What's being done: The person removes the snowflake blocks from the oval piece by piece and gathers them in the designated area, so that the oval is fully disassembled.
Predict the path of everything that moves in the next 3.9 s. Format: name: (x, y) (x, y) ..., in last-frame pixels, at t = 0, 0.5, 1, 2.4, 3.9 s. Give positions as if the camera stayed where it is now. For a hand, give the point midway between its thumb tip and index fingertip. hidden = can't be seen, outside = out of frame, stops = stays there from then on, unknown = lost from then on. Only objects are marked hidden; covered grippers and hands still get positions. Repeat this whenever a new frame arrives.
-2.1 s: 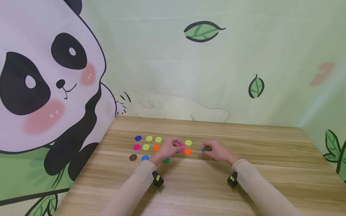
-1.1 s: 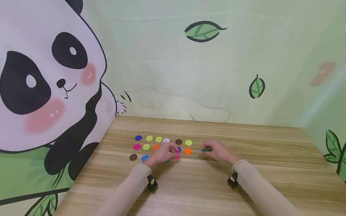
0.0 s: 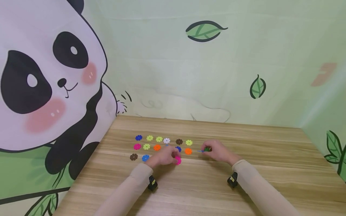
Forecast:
blue snowflake block: (203, 152) (202, 151) (200, 151) (196, 149) (193, 149)
light green snowflake block: (207, 149) (207, 149) (206, 149) (201, 148) (197, 149)
left hand: (178, 157) (178, 156) (180, 151) (191, 147) (191, 147)

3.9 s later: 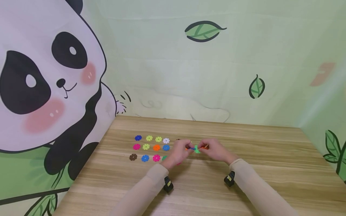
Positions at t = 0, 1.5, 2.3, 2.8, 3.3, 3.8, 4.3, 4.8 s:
blue snowflake block: (192, 149) (186, 147) (189, 154) (190, 160) stops
left hand: (191, 147) (186, 146) (187, 151) (188, 158) (187, 158) (186, 153) (189, 146) (191, 145)

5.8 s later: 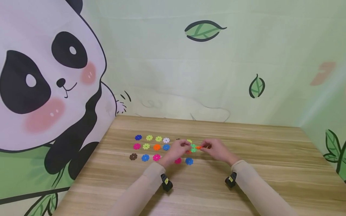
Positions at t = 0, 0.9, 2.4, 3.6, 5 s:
light green snowflake block: (194, 148) (193, 147) (189, 145) (199, 159) (202, 162)
orange snowflake block: (200, 147) (199, 148) (205, 148) (209, 147) (209, 146)
left hand: (189, 143) (190, 145) (187, 143) (195, 155) (197, 157)
right hand: (196, 146) (196, 146) (201, 146) (204, 145) (206, 144)

